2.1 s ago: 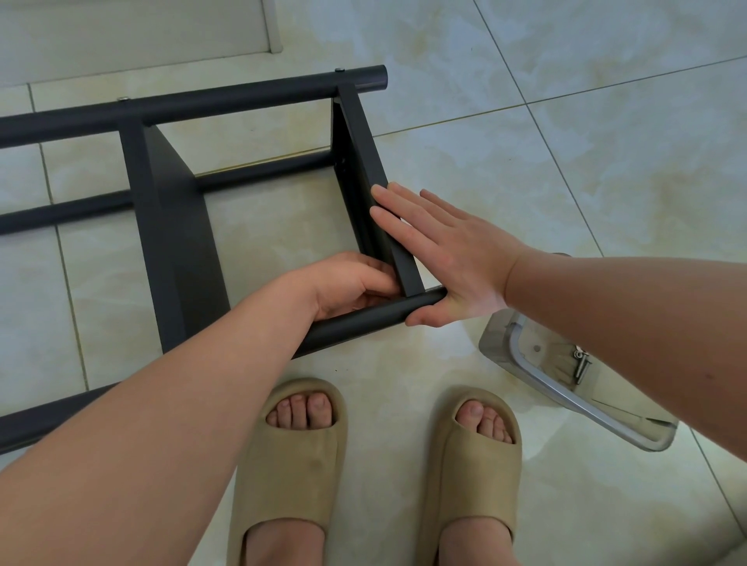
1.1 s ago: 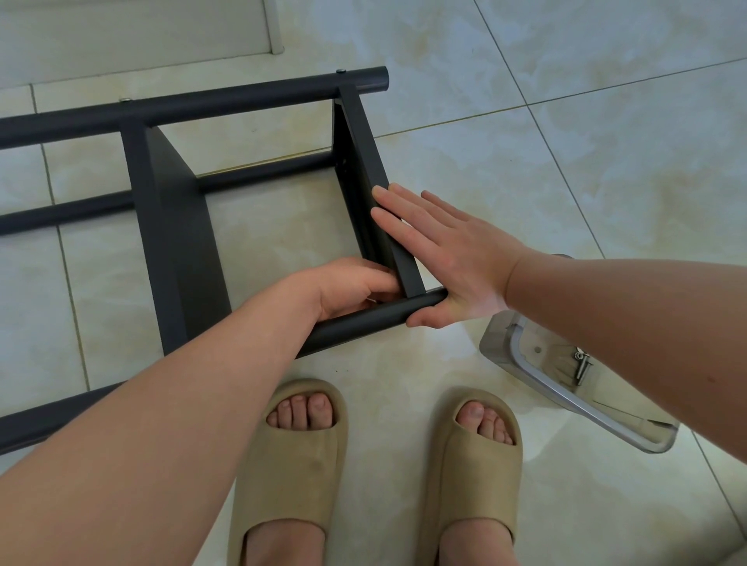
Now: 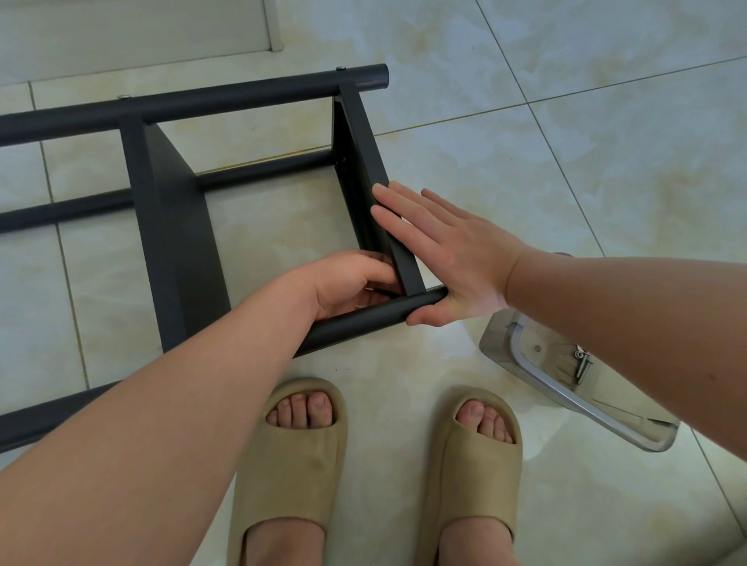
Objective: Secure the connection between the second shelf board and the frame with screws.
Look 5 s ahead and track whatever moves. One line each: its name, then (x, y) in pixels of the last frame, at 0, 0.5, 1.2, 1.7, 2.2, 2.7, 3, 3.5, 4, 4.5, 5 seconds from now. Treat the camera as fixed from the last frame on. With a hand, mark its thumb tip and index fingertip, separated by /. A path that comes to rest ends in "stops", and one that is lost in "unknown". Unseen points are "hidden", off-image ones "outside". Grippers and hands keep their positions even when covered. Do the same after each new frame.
left hand: (401, 288)/(413, 287) (397, 297)/(411, 294) (396, 295)/(409, 291) (399, 297)/(414, 297) (402, 293)/(414, 295) (396, 294)/(409, 287) (397, 296)/(413, 297) (402, 293)/(412, 300) (395, 297)/(413, 294) (399, 297)/(414, 295) (380, 286)/(373, 312)

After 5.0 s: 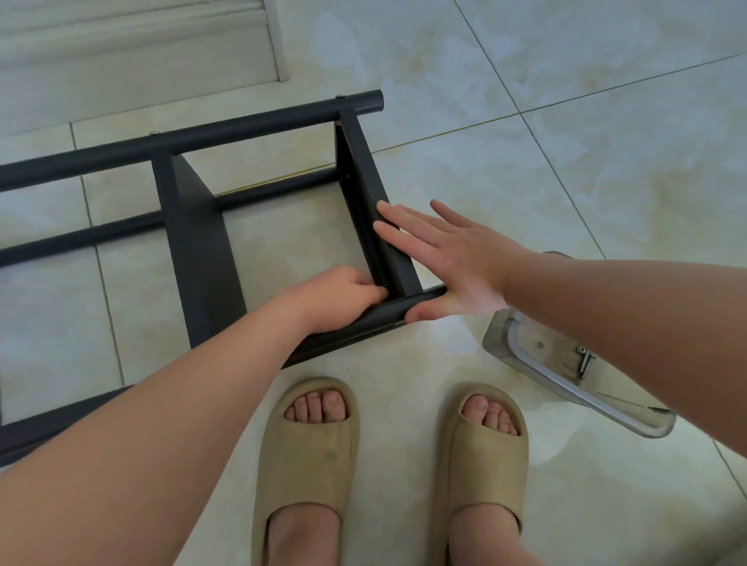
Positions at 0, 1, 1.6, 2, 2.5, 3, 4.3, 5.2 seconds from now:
black metal shelf rack: (201, 257) (115, 353) (161, 262) (142, 262) (167, 265) stops
left hand: (383, 289)/(377, 312) (350, 251)/(340, 227) (288, 113)/(297, 108) (285, 128)/(257, 71) (552, 232)/(516, 94) (626, 380)/(621, 305) (566, 377)/(540, 361) (471, 328)/(448, 336)
right hand: (403, 311)/(379, 219) (451, 282)/(469, 145) (364, 159)/(394, 63) (347, 152)/(368, 66) (637, 279)/(658, 156) (650, 343)/(637, 310) (592, 353)/(581, 356) (728, 252)/(738, 272)

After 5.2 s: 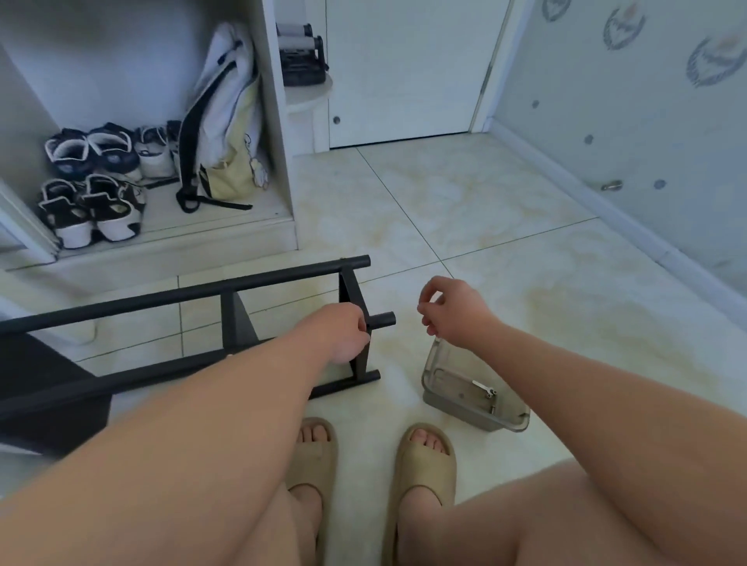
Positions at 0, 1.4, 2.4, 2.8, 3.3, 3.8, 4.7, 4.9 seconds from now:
black metal shelf rack: (237, 333) (232, 317) (230, 316) (231, 316) (232, 317) (247, 348) stops
left hand: (362, 331)/(359, 339) (355, 309)/(341, 318) (360, 309)/(343, 313) (359, 311)/(344, 315) (358, 311)/(347, 317) (368, 299)/(358, 287) (450, 402)/(448, 395) (451, 400)/(446, 398)
right hand: (428, 305)/(423, 308) (389, 327)/(382, 328) (377, 328)/(370, 328) (371, 323)/(371, 322) (366, 323)/(387, 325) (408, 327)/(420, 317) (506, 400)/(487, 388) (503, 395)/(495, 399)

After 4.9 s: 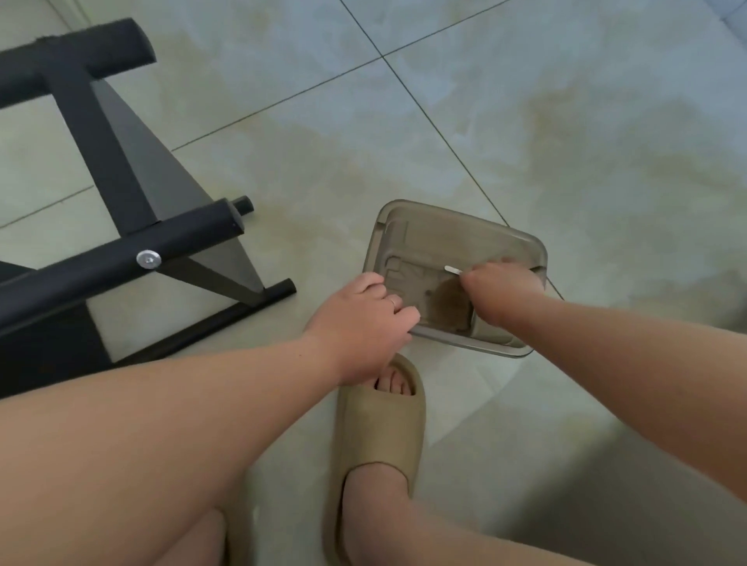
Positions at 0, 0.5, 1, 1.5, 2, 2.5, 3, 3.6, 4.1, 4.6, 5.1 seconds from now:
black metal shelf rack: (41, 327) (41, 327) (41, 327) (41, 327) (41, 327) outside outside outside outside outside outside
small metal nut: (428, 292) (416, 270) (378, 207) hidden hidden hidden hidden hidden hidden hidden hidden
left hand: (409, 328)/(401, 320) (409, 331)/(401, 317) (248, 257)/(266, 290) unknown
right hand: (491, 286)/(478, 290) (475, 283)/(463, 279) (395, 208)/(379, 206) unknown

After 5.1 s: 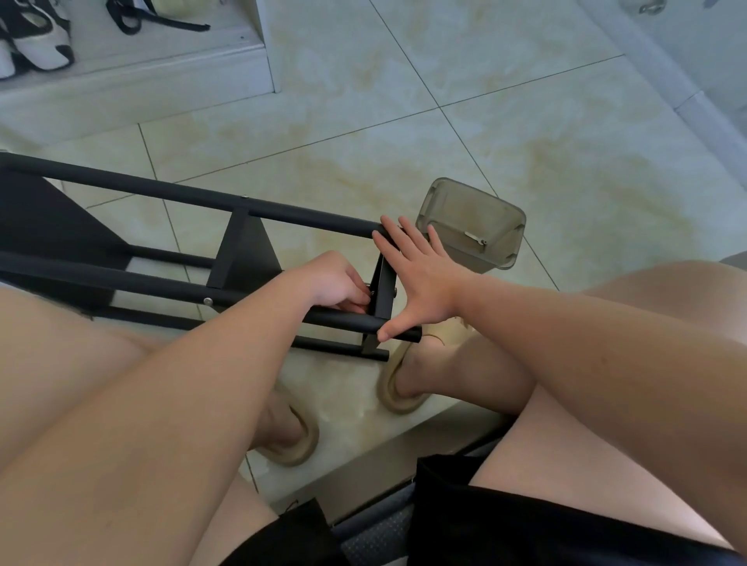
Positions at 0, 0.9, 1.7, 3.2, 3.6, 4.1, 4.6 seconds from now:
left hand: (365, 301)/(370, 301) (370, 308)/(376, 312) (371, 311)/(378, 318) stops

